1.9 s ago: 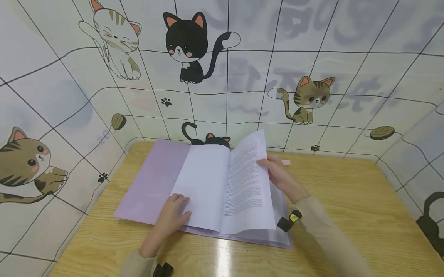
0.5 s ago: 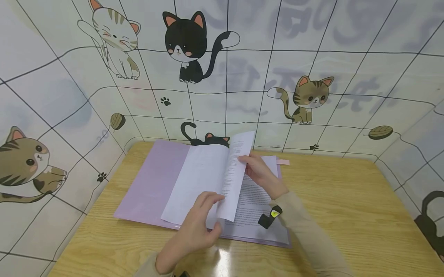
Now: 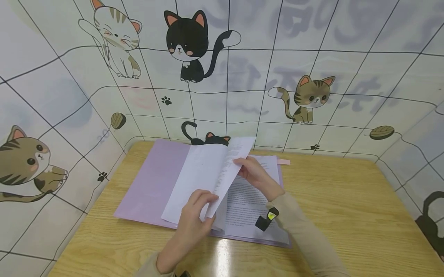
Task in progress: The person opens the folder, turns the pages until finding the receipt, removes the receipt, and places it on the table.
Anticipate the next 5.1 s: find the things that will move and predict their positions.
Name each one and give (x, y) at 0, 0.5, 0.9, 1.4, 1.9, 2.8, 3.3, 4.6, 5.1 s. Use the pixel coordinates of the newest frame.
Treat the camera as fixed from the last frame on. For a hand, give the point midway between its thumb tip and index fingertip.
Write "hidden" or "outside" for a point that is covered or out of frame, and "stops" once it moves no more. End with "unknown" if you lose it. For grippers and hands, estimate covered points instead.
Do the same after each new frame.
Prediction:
white page with small print: (226, 178) (214, 186) (206, 183) (201, 184) stops
white page with small print: (251, 199) (251, 199) (251, 199) (251, 199) (251, 199) (251, 199) (251, 199) (252, 192) (252, 190)
left hand: (217, 207) (198, 200) (182, 197) (173, 199) (174, 205) (176, 209) stops
right hand: (235, 159) (236, 163) (243, 162) (253, 162) (263, 160) (277, 151) (279, 151) (279, 156) (276, 158)

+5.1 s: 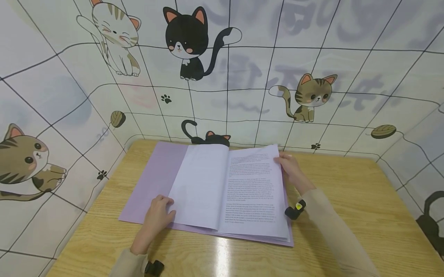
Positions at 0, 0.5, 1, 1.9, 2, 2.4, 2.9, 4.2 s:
white page with small print: (253, 192) (253, 190) (252, 189) (250, 186) (250, 186) (249, 184) (247, 183) (227, 175)
left hand: (175, 209) (175, 209) (176, 208) (176, 207) (175, 207) (176, 208) (176, 208) (215, 208)
right hand: (277, 157) (273, 161) (269, 164) (264, 163) (263, 163) (260, 163) (251, 162) (228, 159)

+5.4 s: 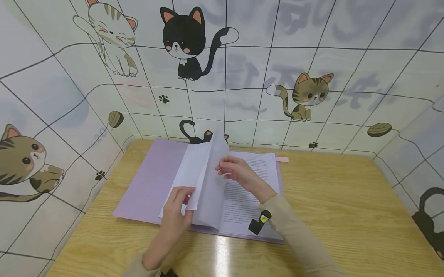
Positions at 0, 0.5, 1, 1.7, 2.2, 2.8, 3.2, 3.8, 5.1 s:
white page with small print: (210, 180) (202, 180) (198, 181) stops
white page with small print: (248, 197) (248, 197) (248, 197) (248, 197) (248, 197) (248, 197) (248, 197) (248, 197) (250, 188)
left hand: (194, 198) (178, 196) (174, 197) (171, 205) (171, 209) (175, 209) (178, 208) stops
right hand: (223, 164) (235, 165) (244, 166) (252, 166) (258, 165) (266, 162) (272, 156) (278, 150) (270, 153)

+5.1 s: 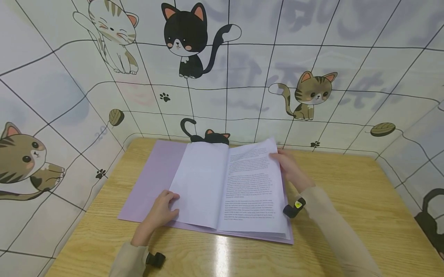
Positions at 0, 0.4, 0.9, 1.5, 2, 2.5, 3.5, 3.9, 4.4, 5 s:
white page with small print: (252, 188) (251, 186) (250, 183) (248, 182) (244, 179) (237, 177) (228, 177) (225, 176) (221, 175) (219, 175)
left hand: (181, 205) (180, 205) (181, 206) (180, 205) (180, 205) (181, 205) (207, 205) (215, 209) stops
right hand: (272, 153) (269, 153) (263, 156) (256, 155) (250, 156) (241, 158) (229, 159) (225, 160) (221, 160) (218, 161)

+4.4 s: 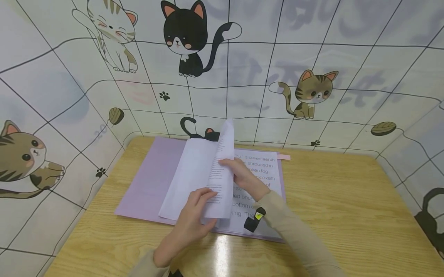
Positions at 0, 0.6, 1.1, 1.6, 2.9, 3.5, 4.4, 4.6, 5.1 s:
white page with small print: (221, 174) (219, 174) (213, 176) (209, 180) (198, 182) stops
left hand: (219, 208) (215, 208) (199, 204) (188, 203) (171, 203) (171, 207) stops
right hand: (220, 159) (217, 161) (218, 160) (232, 161) (266, 156) (280, 151) (281, 150) (280, 152) (276, 154)

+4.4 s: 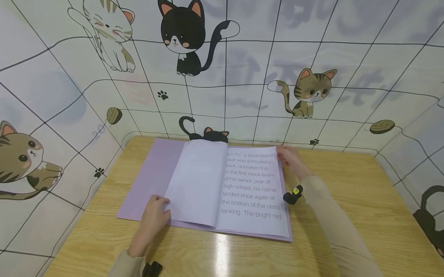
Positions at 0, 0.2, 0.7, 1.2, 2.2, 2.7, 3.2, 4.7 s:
white page with large print: (252, 189) (252, 189) (251, 188) (251, 187) (248, 184) (245, 182) (240, 181) (225, 176)
right hand: (280, 149) (279, 150) (275, 153) (273, 152) (260, 153) (253, 150) (246, 149) (228, 147)

